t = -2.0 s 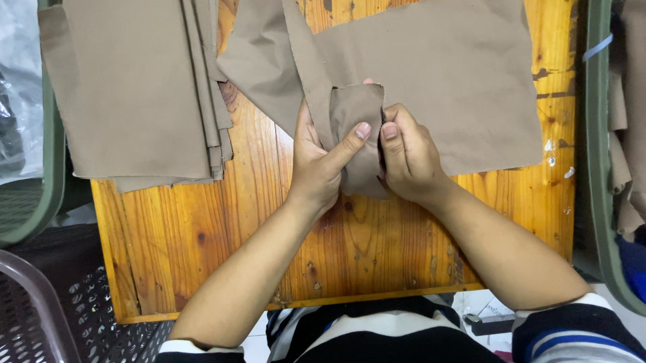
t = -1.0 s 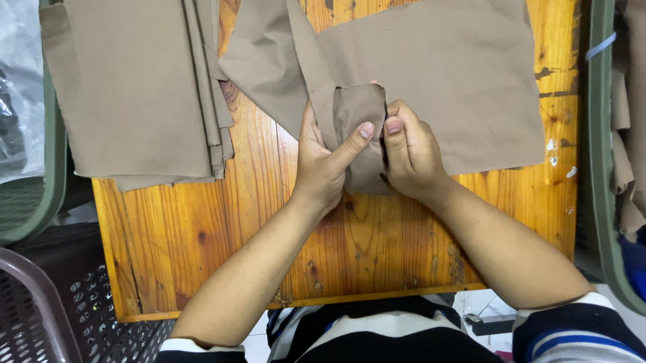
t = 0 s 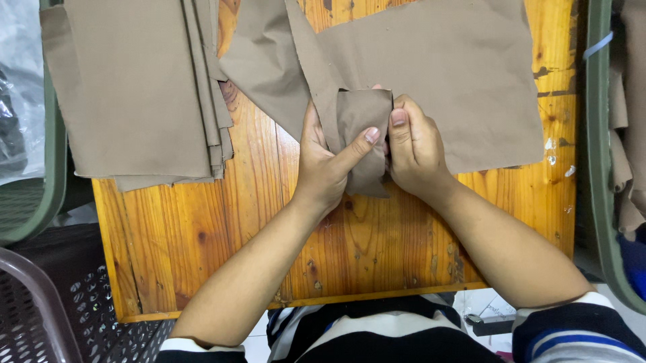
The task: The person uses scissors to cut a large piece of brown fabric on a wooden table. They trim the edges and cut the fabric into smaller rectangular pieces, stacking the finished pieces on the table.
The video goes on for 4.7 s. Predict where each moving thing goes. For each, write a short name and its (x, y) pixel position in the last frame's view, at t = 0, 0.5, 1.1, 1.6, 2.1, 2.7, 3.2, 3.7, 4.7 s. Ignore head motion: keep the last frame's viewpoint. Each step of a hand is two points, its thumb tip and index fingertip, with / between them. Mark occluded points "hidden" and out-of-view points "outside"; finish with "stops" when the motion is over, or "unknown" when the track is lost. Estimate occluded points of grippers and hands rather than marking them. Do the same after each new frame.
black thread snips: (391, 121) (391, 121) (392, 118) (393, 116) (397, 106) (396, 126) (396, 128) (399, 125) (382, 134)
left hand: (384, 129)/(347, 82) (384, 128)/(348, 84) (373, 123)/(340, 84) (370, 119)/(340, 82) (365, 116)/(332, 76) (343, 114)/(280, 52) (316, 98)/(226, 64) (328, 98)/(224, 59) (346, 113)/(313, 75)
right hand: (402, 107)/(384, 131) (403, 106)/(383, 130) (405, 106)/(386, 133) (405, 107)/(388, 133) (408, 101)/(388, 125) (365, 137)/(366, 121) (362, 145)/(370, 146) (403, 111)/(375, 133) (389, 121)/(374, 158)

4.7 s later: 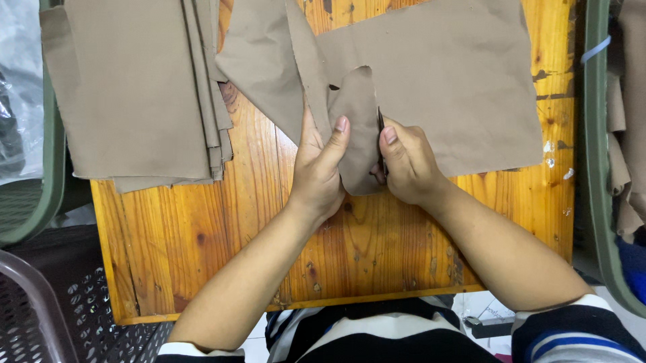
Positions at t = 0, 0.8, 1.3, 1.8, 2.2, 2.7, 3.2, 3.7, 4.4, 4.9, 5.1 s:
black thread snips: (382, 136) (381, 140) (384, 140) (383, 139) (385, 139) (384, 145) (384, 146) (384, 144) (401, 132) (387, 141) (385, 141)
left hand: (345, 115)/(313, 77) (353, 116)/(323, 73) (353, 116)/(324, 76) (355, 116)/(330, 75) (355, 116)/(330, 76) (349, 114)/(324, 76) (348, 115)/(329, 75) (351, 118)/(327, 75) (336, 120)/(329, 91) (291, 89)/(299, 63) (291, 84)/(307, 52)
right hand: (389, 124)/(373, 160) (391, 125)/(374, 162) (393, 122)/(378, 162) (396, 126)/(384, 164) (396, 124)/(389, 167) (389, 124)/(378, 168) (392, 123)/(378, 169) (391, 121)/(381, 166) (422, 122)/(374, 128) (355, 165)/(357, 160) (360, 168)/(362, 163)

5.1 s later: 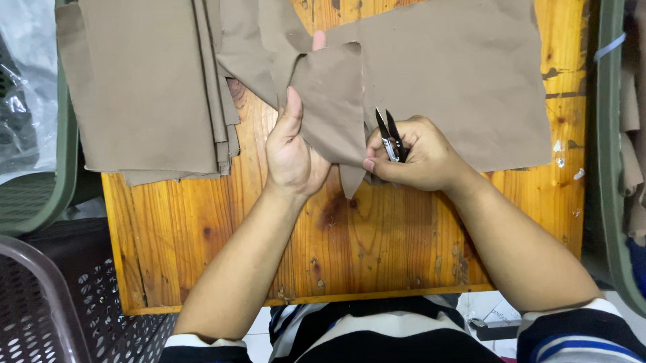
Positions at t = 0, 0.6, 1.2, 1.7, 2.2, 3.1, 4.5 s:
long brown fabric piece: (389, 85) (368, 106) (339, 121) (324, 106) (369, 106) (374, 141) (383, 153)
black thread snips: (392, 138) (484, 78) (515, 70) (479, 103) (551, 80) (307, 199) (569, 148)
left hand: (298, 79)/(315, 47) (236, 102)/(248, 84) (156, 252)/(154, 260) (199, 195)/(150, 164) (242, 222)/(234, 179) (269, 244)/(211, 203) (301, 262)/(287, 218)
right hand: (365, 164)/(367, 159) (457, 80)/(464, 102) (496, 77)/(513, 94) (474, 56)/(445, 62) (582, 48)/(555, 63) (284, 192)/(251, 203) (535, 141)/(549, 152)

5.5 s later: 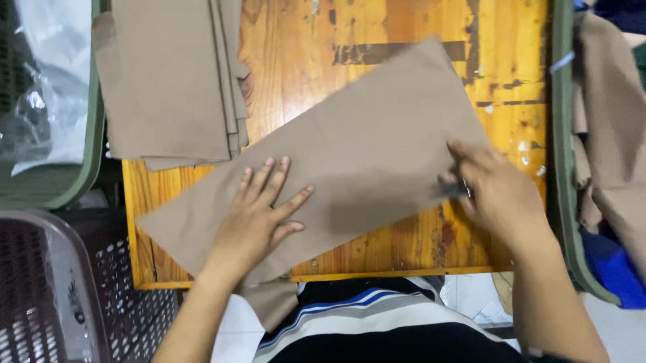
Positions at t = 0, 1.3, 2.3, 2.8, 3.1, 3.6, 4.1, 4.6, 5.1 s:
long brown fabric piece: (338, 166) (380, 219) (306, 151) (313, 168) (308, 174) (309, 185) (311, 180) (315, 185) (314, 185)
black thread snips: (462, 188) (509, 246) (485, 264) (467, 257) (453, 234) (468, 243) (434, 257) (426, 269) (422, 270)
left hand: (302, 227)/(312, 188) (245, 215)/(233, 227) (402, 191)/(373, 124) (450, 315)/(434, 311) (436, 305)/(444, 292) (411, 265)/(434, 244) (403, 235)/(402, 244) (411, 245)/(406, 258) (407, 244)/(405, 259)
right hand: (457, 191)/(456, 178) (484, 232)/(509, 241) (480, 268)/(467, 271) (467, 264)/(451, 251) (424, 239)/(427, 241) (446, 256)/(442, 256) (441, 258)/(414, 258) (440, 256)/(416, 278) (432, 257)/(414, 283)

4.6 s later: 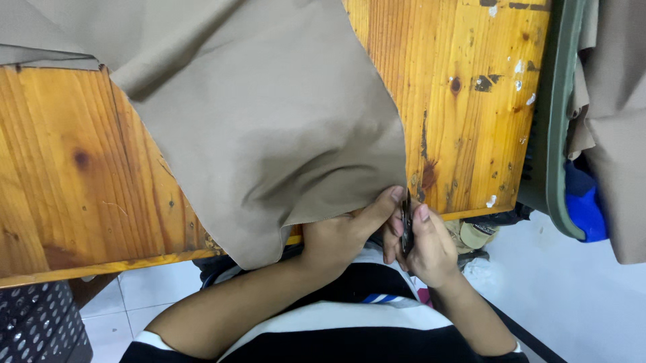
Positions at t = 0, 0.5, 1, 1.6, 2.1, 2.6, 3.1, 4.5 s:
long brown fabric piece: (252, 96) (250, 96) (259, 92) (270, 82) (270, 82) (272, 80) (273, 76) (260, 85)
black thread snips: (407, 222) (403, 223) (404, 222) (406, 216) (408, 211) (406, 214) (408, 208) (407, 200)
left hand: (405, 191)/(394, 211) (400, 190)/(393, 212) (397, 189)/(387, 231) (409, 185)/(406, 226) (412, 188)/(410, 226) (406, 190)/(407, 224) (416, 196)/(409, 215) (401, 202)/(405, 223)
right hand: (425, 204)/(392, 233) (417, 206)/(392, 240) (416, 211)/(392, 245) (417, 202)/(395, 236) (424, 198)/(398, 233) (418, 191)/(396, 232) stops

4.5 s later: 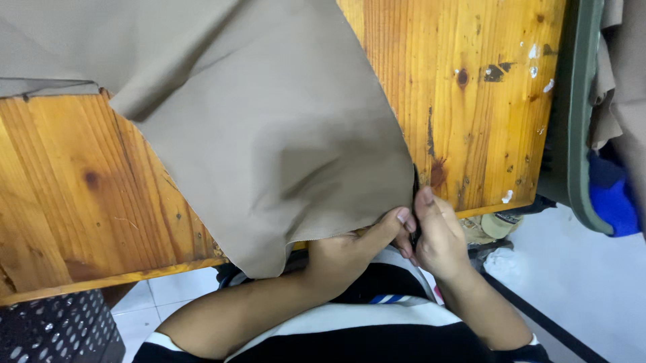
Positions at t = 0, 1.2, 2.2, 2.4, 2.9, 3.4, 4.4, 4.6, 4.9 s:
long brown fabric piece: (252, 101) (249, 110) (251, 111) (250, 112) (250, 111) (248, 111) stops
black thread snips: (416, 202) (415, 198) (418, 195) (417, 195) (416, 191) (416, 188) (417, 178) (417, 177) (412, 175)
left hand: (405, 209)/(411, 230) (396, 216)/(388, 197) (383, 210)/(381, 191) (393, 210)/(386, 185) (390, 206)/(380, 185) (389, 208)/(383, 190) (391, 214)/(377, 189) (391, 211)/(389, 194) (386, 213)/(378, 189)
right hand: (426, 190)/(409, 229) (422, 181)/(411, 227) (430, 183)/(418, 225) (428, 180)/(419, 226) (426, 177)/(416, 224) (426, 171)/(417, 216) (421, 157)/(415, 199) (422, 155)/(417, 196) (415, 148)/(412, 196)

